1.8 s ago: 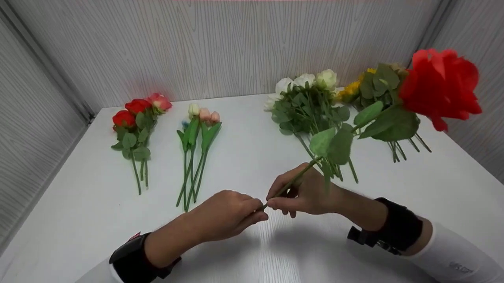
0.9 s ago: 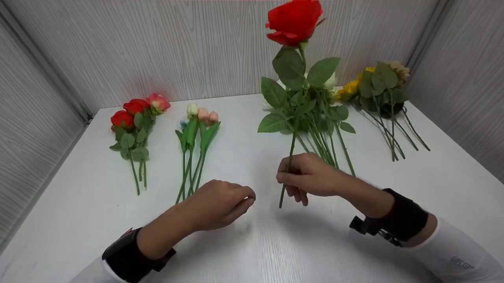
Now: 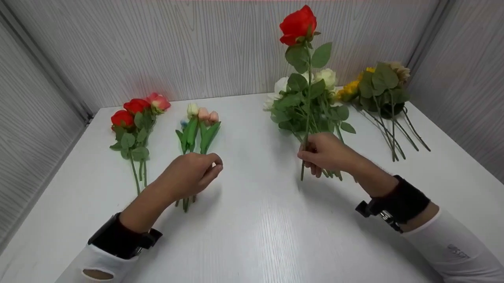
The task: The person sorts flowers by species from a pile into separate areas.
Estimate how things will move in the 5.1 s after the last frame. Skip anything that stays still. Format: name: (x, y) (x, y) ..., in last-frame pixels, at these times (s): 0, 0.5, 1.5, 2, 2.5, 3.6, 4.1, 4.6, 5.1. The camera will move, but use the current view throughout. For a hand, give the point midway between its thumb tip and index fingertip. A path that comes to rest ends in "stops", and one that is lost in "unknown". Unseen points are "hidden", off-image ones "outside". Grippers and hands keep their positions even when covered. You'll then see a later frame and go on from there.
red rose: (308, 83) (317, 84) (311, 109) (283, 136) stops
red rose: (129, 147) (129, 147) (126, 147) (125, 145) hidden (146, 114) (189, 110) (236, 127) (279, 148)
left hand: (218, 164) (174, 144) (140, 173) (131, 172) unknown
right hand: (296, 154) (308, 144) (318, 147) (318, 150) (313, 155) (301, 161) (292, 162) (280, 163) (274, 167)

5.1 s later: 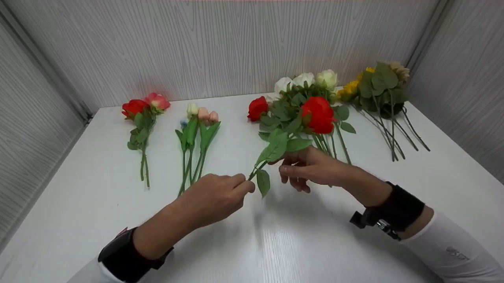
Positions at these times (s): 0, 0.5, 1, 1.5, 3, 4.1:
red rose: (280, 147) (288, 145) (298, 126) (297, 127) (288, 117) (291, 121)
left hand: (244, 189) (251, 190) (238, 171) (235, 179) (208, 154) (142, 161)
right hand: (274, 167) (281, 156) (298, 125) (286, 143) (285, 149) (300, 142)

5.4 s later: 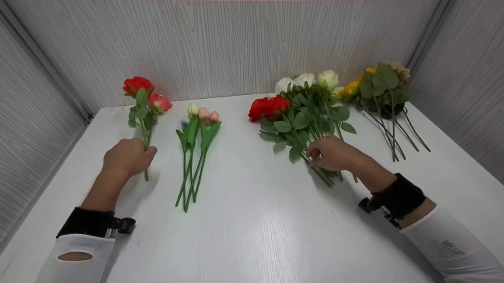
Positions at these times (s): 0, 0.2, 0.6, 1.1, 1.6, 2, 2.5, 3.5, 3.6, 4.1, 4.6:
red rose: (143, 122) (148, 112) (177, 102) (216, 107) (258, 115) (285, 127) (300, 131) (289, 118) (292, 115) (296, 107) (306, 107)
left hand: (143, 152) (147, 148) (169, 148) (199, 162) (222, 179) (236, 194) (244, 204) (251, 197) (245, 189) (206, 156) (163, 150)
right hand: (306, 158) (305, 154) (301, 150) (295, 150) (284, 161) (274, 173) (269, 181) (273, 170) (275, 164) (290, 147) (305, 135)

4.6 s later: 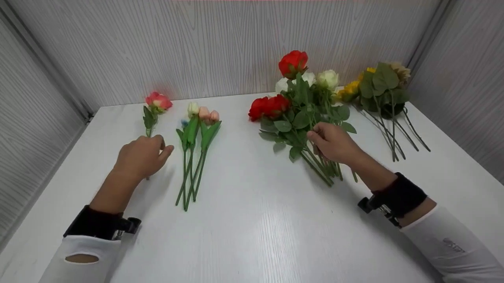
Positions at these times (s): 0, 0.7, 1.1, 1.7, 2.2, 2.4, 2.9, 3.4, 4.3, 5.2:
red rose: (306, 106) (306, 124) stops
pink rose: (150, 129) (148, 131) (147, 128) (151, 113) (192, 94) (212, 93) (282, 106) (317, 124) (312, 115) (320, 90)
left hand: (163, 149) (136, 172) (136, 158) (140, 138) (171, 138) (185, 145) (223, 176) (243, 203) (257, 204) (227, 161)
right hand: (306, 135) (313, 137) (314, 145) (310, 140) (297, 141) (291, 145) (274, 166) (265, 185) (273, 183) (311, 140)

